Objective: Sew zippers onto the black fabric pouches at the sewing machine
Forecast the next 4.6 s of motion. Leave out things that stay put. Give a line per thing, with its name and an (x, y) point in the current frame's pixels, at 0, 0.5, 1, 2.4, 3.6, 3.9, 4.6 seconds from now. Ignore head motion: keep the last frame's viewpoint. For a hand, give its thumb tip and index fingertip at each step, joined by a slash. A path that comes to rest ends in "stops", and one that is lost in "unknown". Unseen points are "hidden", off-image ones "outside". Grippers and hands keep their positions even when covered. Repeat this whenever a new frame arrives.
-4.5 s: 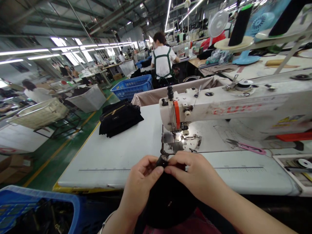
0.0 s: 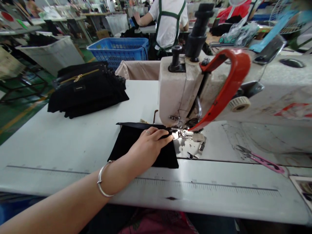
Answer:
black fabric pouch: (144, 146) (144, 145) (145, 143) (144, 144) (143, 142) (143, 141) (145, 134)
left hand: (160, 144)/(174, 137) (161, 145)/(174, 138) (161, 156)/(172, 145) (159, 158)/(175, 145) (164, 151)/(175, 145) (165, 150)/(175, 145) (166, 154)/(173, 151)

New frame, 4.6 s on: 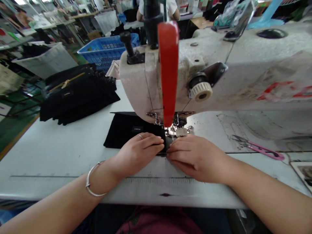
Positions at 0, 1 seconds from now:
right hand: (174, 159)/(169, 160) (174, 157)/(167, 154)

